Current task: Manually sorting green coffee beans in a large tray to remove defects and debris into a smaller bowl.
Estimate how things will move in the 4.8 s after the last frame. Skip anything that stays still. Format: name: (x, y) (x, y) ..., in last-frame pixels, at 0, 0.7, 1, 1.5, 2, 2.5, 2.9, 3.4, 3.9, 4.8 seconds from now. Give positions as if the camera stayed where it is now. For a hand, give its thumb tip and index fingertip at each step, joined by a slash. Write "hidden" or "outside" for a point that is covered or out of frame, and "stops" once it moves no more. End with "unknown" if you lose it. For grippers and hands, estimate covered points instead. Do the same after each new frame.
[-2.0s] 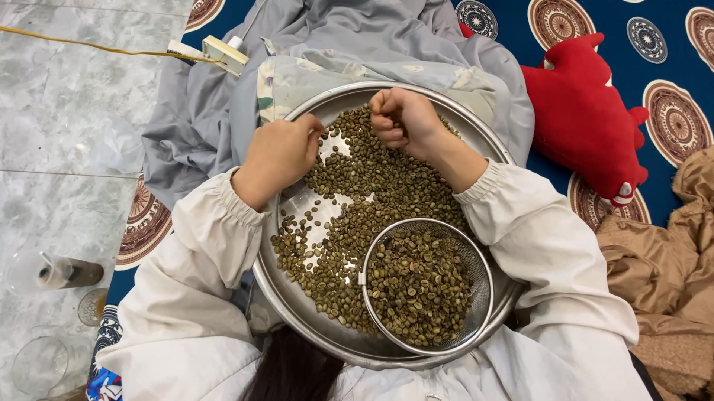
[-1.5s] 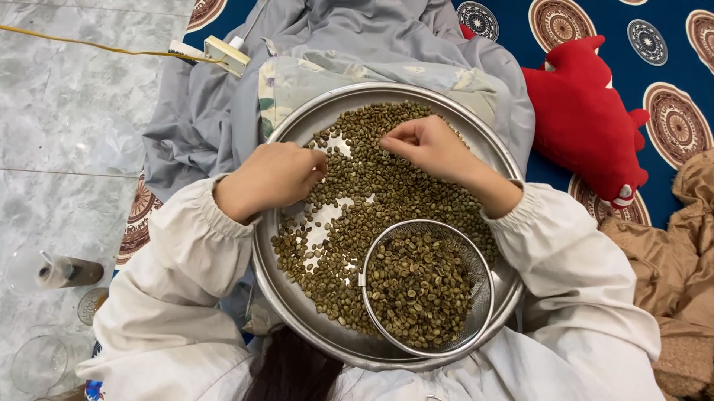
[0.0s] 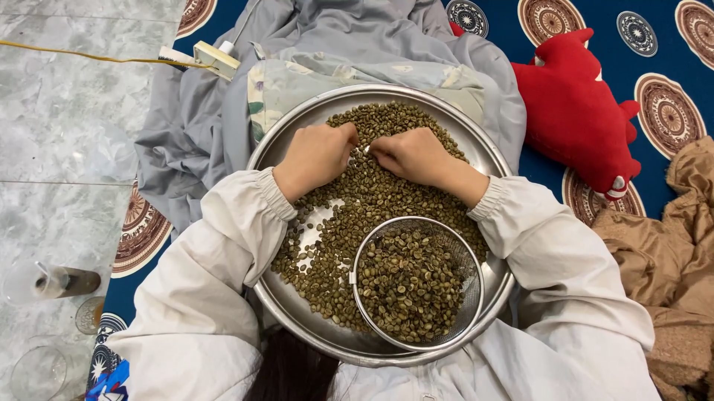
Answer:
left hand: (345, 143)/(347, 141) (344, 150)/(343, 146) (333, 126)/(333, 127) (334, 126)/(334, 134) (338, 130)/(341, 141) (337, 116)/(338, 129) (286, 94)/(290, 131) (254, 123)/(262, 135) (217, 54)/(232, 60) (381, 91)/(388, 77)
right hand: (378, 153)/(375, 148) (370, 151)/(365, 147) (362, 156)/(360, 151) (358, 156)/(358, 152) (386, 102)/(377, 116) (394, 112)/(395, 142) (401, 120)/(399, 116) (402, 104)/(400, 105) (394, 123)/(391, 120) (366, 139)/(366, 137)

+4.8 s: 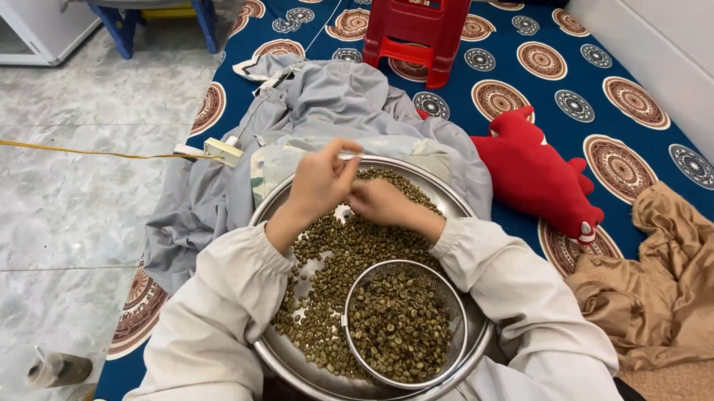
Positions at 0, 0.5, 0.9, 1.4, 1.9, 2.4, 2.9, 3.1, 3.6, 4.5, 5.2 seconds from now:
left hand: (355, 163)/(360, 153) (339, 212)/(340, 212) (344, 212)/(345, 210) (334, 181)/(329, 185) (330, 187)/(331, 193) (343, 204)/(348, 204) (349, 207)/(350, 204) (352, 201)/(348, 198) (336, 185)/(340, 194) (348, 206)/(347, 203) (345, 203)/(347, 200)
right hand: (349, 202)/(350, 200) (377, 186)/(376, 198) (369, 202)/(365, 199) (367, 209)/(364, 206) (362, 207)/(360, 204) (364, 208)/(362, 206) (380, 167)/(381, 176) (375, 173)/(389, 189) (365, 204)/(366, 206) (365, 200)/(365, 204) (363, 197)/(359, 193)

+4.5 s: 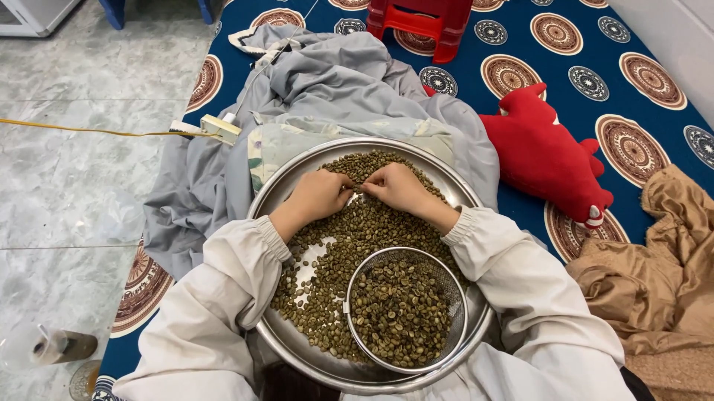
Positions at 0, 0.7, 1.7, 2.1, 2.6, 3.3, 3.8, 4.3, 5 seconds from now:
left hand: (348, 190)/(347, 187) (346, 187)/(347, 184) (352, 190)/(353, 189) (356, 196)/(360, 196) (333, 164)/(334, 169) (325, 168)/(335, 168) (334, 172)/(342, 182) (339, 178)/(349, 185) (342, 185)/(347, 188)
right hand: (366, 185)/(365, 188) (364, 181)/(360, 177) (369, 186)/(364, 185) (378, 158)/(385, 168) (379, 175)/(377, 175) (370, 178)/(367, 178) (369, 176)/(374, 185) (367, 177)/(366, 176) (378, 177)/(375, 173)

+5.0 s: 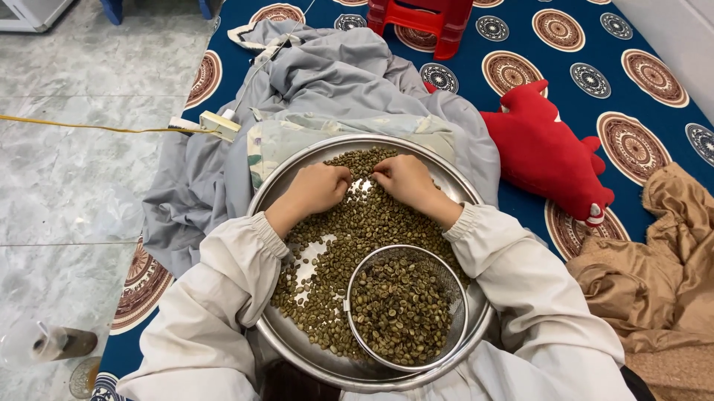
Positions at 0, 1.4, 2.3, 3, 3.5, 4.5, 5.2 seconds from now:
left hand: (341, 181)/(346, 184) (355, 179)/(359, 177) (350, 164)/(348, 168) (343, 173)/(353, 175) (343, 182)/(345, 180) (337, 179)/(338, 178) (317, 151)/(317, 153)
right hand: (377, 173)/(374, 169) (376, 169)/(373, 167) (383, 174)/(377, 170) (375, 172)/(371, 170) (377, 163)/(380, 177) (394, 147)/(387, 160) (365, 167)/(359, 183)

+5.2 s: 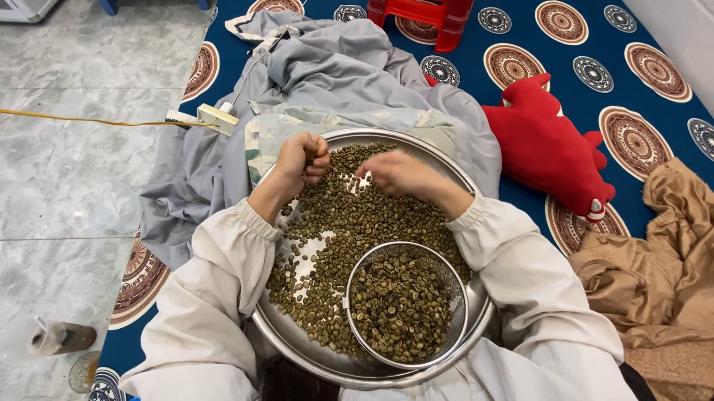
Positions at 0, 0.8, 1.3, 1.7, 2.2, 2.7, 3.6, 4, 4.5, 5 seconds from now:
left hand: (316, 146)/(317, 148) (348, 172)/(348, 168) (350, 175)/(350, 171) (330, 150)/(333, 155) (329, 173)/(330, 172) (333, 174)/(332, 173) (366, 296)/(442, 289) (363, 179)/(353, 162) (333, 200)/(335, 184) (350, 267)/(355, 231)
right hand: (365, 163)/(358, 179) (360, 169)/(359, 168) (357, 173)/(363, 179) (389, 142)/(385, 146) (357, 183)/(352, 180) (360, 188)/(366, 213) (410, 167)/(401, 157) (395, 143)/(390, 139) (392, 171)/(396, 143) (380, 176)/(387, 146)

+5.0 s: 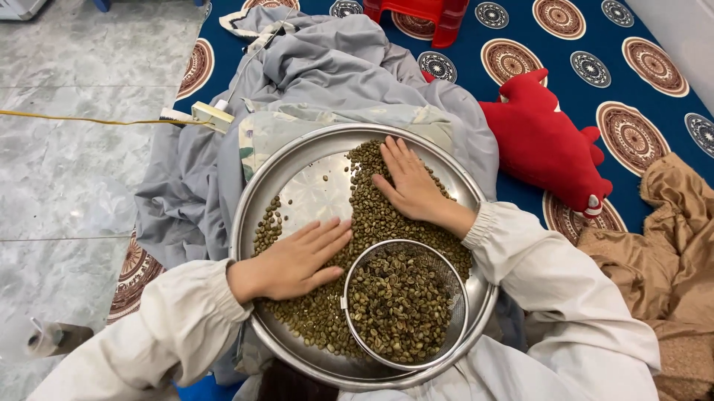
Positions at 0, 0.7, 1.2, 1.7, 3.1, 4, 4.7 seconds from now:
pile of green coffee beans: (363, 232) (348, 238) stops
left hand: (344, 268)/(350, 231) (355, 192)/(347, 153) (332, 169)/(330, 165) (344, 168)/(341, 166) (334, 162)/(333, 159) (326, 222)/(328, 216) (316, 194)/(321, 203)
right hand: (375, 176)/(382, 145) (347, 194)/(339, 163) (371, 159)/(365, 148) (357, 165)/(358, 162) (371, 179)/(368, 176) (385, 208)/(379, 204) (368, 202)/(361, 196)

